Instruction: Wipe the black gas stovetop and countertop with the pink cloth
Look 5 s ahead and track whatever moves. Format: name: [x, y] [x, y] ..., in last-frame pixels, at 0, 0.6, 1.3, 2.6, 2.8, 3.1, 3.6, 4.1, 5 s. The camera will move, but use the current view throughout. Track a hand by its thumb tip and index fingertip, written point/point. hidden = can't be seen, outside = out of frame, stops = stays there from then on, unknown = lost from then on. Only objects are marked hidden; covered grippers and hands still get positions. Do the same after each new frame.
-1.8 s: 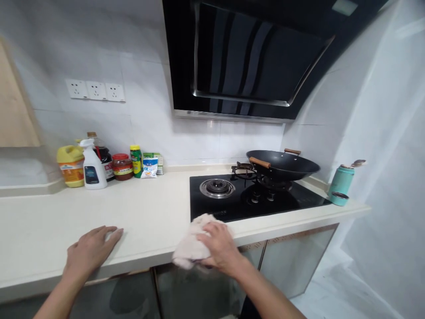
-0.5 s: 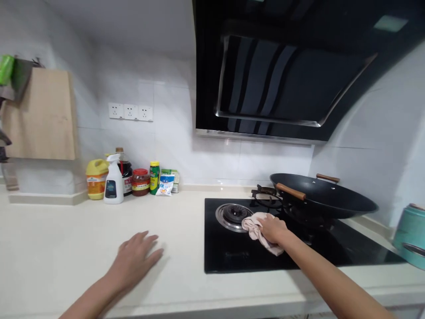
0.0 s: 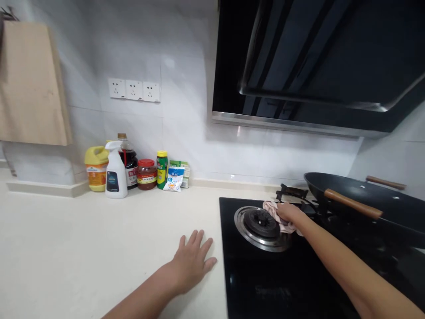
pink cloth: [279, 217] [227, 209] [251, 308] [203, 220] [198, 256] outside outside [201, 314] outside
left hand: [215, 259]/[211, 242] [214, 261]/[211, 242] [204, 242]/[201, 228] [181, 221]/[185, 215] [181, 217]/[186, 219] [189, 221]/[193, 227] [205, 239]/[205, 236] outside/[215, 279] outside
right hand: [276, 210]/[278, 211] [225, 205]/[225, 201] outside [187, 226]/[192, 213] [177, 270]/[182, 241] outside/[165, 303] [280, 317]/[268, 282] [279, 311]/[268, 278] [281, 318]/[270, 279]

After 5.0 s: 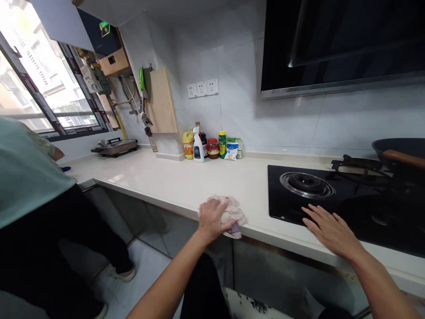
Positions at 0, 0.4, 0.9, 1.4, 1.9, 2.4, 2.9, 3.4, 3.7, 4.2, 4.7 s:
pink cloth: [226, 215] [174, 198] [190, 203] [190, 204] [214, 210] [317, 243] [240, 222] [182, 201] [224, 214] [312, 239] [313, 243]
left hand: [233, 221]/[227, 205] [177, 196]/[173, 188] [191, 210]/[188, 197] [185, 215]/[191, 198] [211, 223]/[213, 206] [313, 251]/[317, 239] [231, 231]/[237, 215] [182, 209]/[184, 195] [219, 223]/[222, 208] [309, 244]/[316, 233] [291, 246]/[299, 223]
right hand: [305, 224]/[302, 210] [324, 230]/[319, 220] [391, 269]/[385, 253] [391, 270]/[385, 252] [390, 269]/[385, 252] [389, 270]/[384, 253] [387, 268]/[384, 251] [387, 265]/[383, 250] [388, 264]/[384, 250] [390, 266]/[384, 250] [302, 259]/[309, 226]

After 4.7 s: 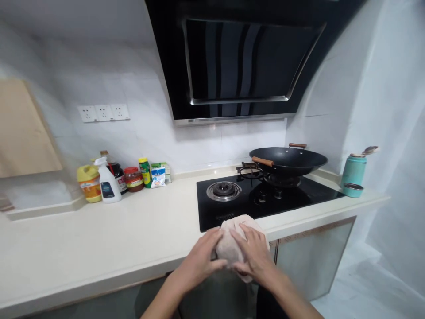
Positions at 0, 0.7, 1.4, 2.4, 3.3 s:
pink cloth: [236, 243] [235, 235] [323, 214] [248, 202] [243, 201]
left hand: [222, 257]/[223, 231] [182, 232]/[179, 228] [184, 233]/[182, 228] stops
right hand: [233, 262]/[230, 229] [232, 246]/[221, 235] [329, 223]/[319, 202] [238, 196]/[239, 192] [229, 197]/[236, 190]

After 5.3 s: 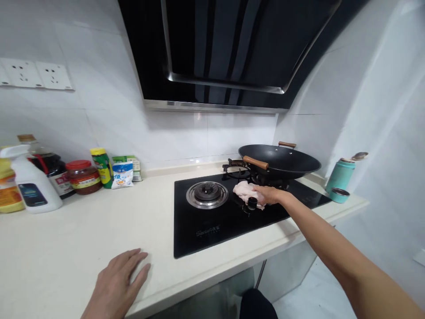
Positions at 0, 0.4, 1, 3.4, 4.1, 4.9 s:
pink cloth: [248, 194] [241, 189] [228, 214] [182, 187] [186, 245] [216, 203]
left hand: [147, 265]/[146, 256] [148, 266]/[147, 256] [146, 265]/[146, 256] [146, 275]/[146, 260] [145, 268]/[148, 257] [145, 269]/[148, 259]
right hand: [260, 202]/[255, 192] [248, 197]/[244, 188] [228, 226]/[227, 212] [174, 193]/[176, 186] [195, 260]/[188, 247] [219, 205]/[221, 194]

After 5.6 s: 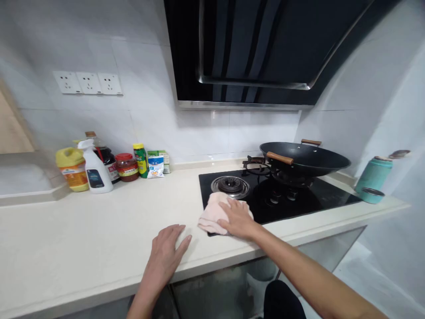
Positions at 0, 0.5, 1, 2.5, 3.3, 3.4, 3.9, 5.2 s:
pink cloth: [219, 214] [189, 246] [228, 251] [184, 260] [184, 257] [200, 248] [238, 222] [212, 208]
left hand: [186, 237]/[185, 228] [183, 233]/[172, 216] [229, 266]/[226, 238] [182, 275]/[181, 243] [179, 260]/[174, 257] [193, 244]/[191, 246] [229, 203]/[220, 193] [222, 209]/[219, 203]
right hand: [218, 222]/[220, 205] [194, 249]/[189, 238] [234, 265]/[220, 240] [283, 212]/[279, 214] stops

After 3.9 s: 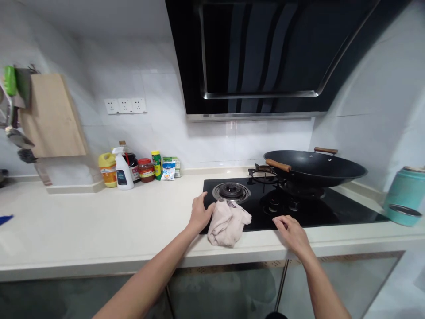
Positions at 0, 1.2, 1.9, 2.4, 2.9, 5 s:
pink cloth: [228, 222] [208, 208] [209, 208] [211, 227] [209, 207] [182, 227]
left hand: [220, 203]/[215, 194] [217, 210]/[216, 204] [217, 212]/[218, 206] [219, 240]/[224, 228] [218, 209]/[217, 204] [181, 246]/[190, 229]
right hand: [276, 219]/[274, 224] [275, 220]/[273, 224] [281, 217]/[277, 221] [279, 219]/[276, 223] [265, 216]/[266, 225] [207, 221]/[205, 218]

